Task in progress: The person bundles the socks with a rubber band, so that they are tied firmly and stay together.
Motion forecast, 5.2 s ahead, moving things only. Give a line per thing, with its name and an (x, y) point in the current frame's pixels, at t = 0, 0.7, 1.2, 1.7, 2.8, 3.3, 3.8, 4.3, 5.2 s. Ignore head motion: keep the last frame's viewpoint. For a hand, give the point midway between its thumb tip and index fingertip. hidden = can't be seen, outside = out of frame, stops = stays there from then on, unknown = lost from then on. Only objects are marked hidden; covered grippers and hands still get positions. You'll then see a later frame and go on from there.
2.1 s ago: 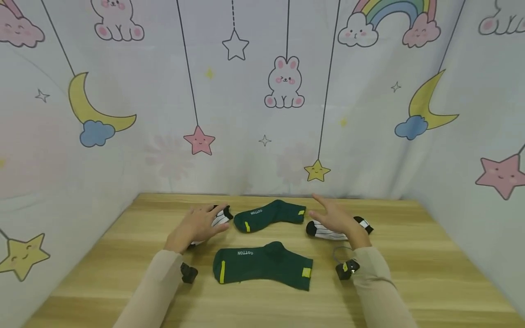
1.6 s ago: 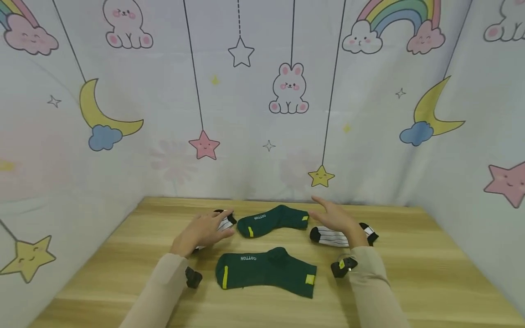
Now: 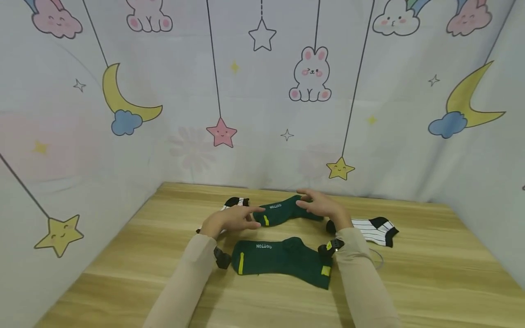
dark green sock with yellow marks: (285, 209) (285, 211) (289, 217) (291, 219) (292, 218) (290, 215) (287, 217) (285, 220) (289, 226)
left hand: (258, 217) (259, 230) (259, 231) (256, 230) (252, 219) (252, 205) (254, 200) (251, 208) (246, 219)
right hand: (291, 197) (288, 205) (295, 203) (303, 213) (309, 210) (305, 201) (302, 203) (305, 202) (311, 210)

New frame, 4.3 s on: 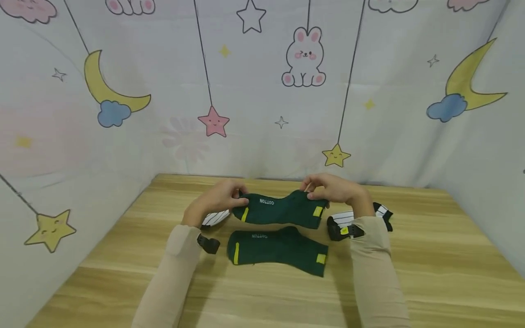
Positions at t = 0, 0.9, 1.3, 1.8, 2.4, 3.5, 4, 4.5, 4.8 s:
dark green sock with yellow marks: (279, 210) (283, 217) (282, 222) (281, 230) (281, 232) (278, 241) stops
dark green sock with yellow marks: (277, 248) (277, 248) (277, 248) (277, 248) (277, 248) (277, 248) (277, 248) (277, 248) (277, 262)
left hand: (244, 199) (239, 211) (237, 216) (236, 224) (235, 228) (233, 236) stops
right hand: (299, 193) (305, 201) (305, 207) (304, 213) (304, 215) (305, 237) (304, 237) (305, 240) (301, 238)

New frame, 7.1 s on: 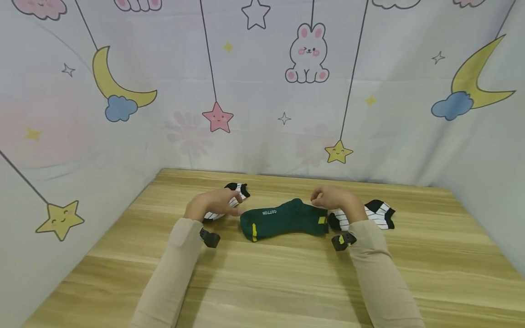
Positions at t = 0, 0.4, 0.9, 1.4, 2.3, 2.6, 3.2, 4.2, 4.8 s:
white striped sock with black trim: (230, 202) (232, 202) (247, 196) (254, 196) (251, 202) (251, 202) (251, 202) (261, 189) (269, 194)
left hand: (238, 206) (237, 209) (246, 208) (250, 210) (226, 208) (226, 212) (226, 213) (239, 198) (242, 200)
right hand: (306, 201) (295, 199) (287, 199) (272, 202) (271, 203) (271, 201) (267, 203) (286, 178) (289, 184)

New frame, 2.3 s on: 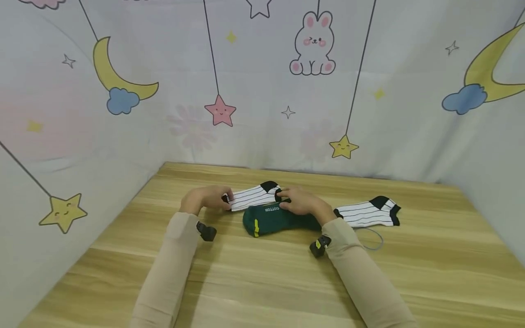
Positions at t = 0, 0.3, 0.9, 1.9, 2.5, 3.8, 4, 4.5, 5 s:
white striped sock with black trim: (253, 198) (254, 198) (254, 198) (267, 185) (273, 190) (281, 199) (282, 201) (284, 208) (286, 214)
left hand: (228, 204) (228, 207) (228, 208) (242, 194) (244, 196) (249, 200) (250, 203) (253, 210) (254, 216)
right hand: (273, 199) (274, 197) (270, 199) (289, 174) (292, 180) (309, 191) (310, 194) (312, 198) (316, 203)

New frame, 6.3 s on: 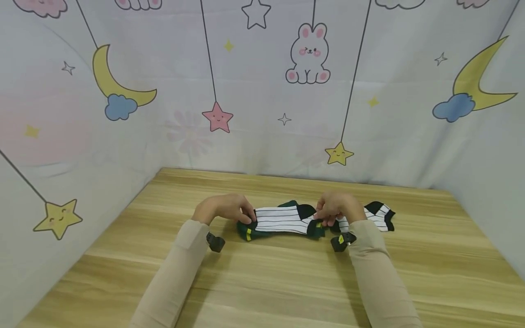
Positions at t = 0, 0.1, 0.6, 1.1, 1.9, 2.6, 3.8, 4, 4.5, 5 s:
white striped sock with black trim: (280, 220) (280, 218) (277, 217) (277, 216) (276, 217) (274, 218) (274, 218) (274, 218) (274, 218) (264, 217)
white striped sock with black trim: (367, 217) (367, 217) (367, 217) (367, 217) (367, 217) (351, 221) (333, 203) (329, 205) (312, 204) (299, 211)
right hand: (311, 216) (311, 216) (311, 216) (313, 212) (332, 212) (336, 209) (330, 186) (325, 185) (310, 184) (294, 192)

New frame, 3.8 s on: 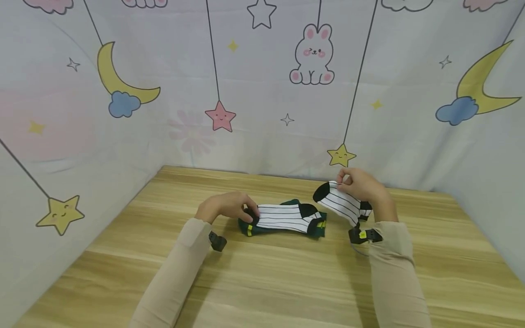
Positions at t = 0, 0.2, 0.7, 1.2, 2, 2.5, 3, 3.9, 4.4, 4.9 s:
white striped sock with black trim: (344, 202) (340, 204) (325, 203) (311, 209) (297, 222) (296, 223) (292, 223) (292, 223) (291, 222) (288, 218)
left hand: (251, 219) (251, 218) (251, 217) (254, 216) (264, 213) (259, 218) (255, 218) stops
right hand: (332, 187) (327, 186) (312, 185) (296, 193) (276, 204) (275, 205) (295, 212) (303, 215) (303, 216) (300, 207)

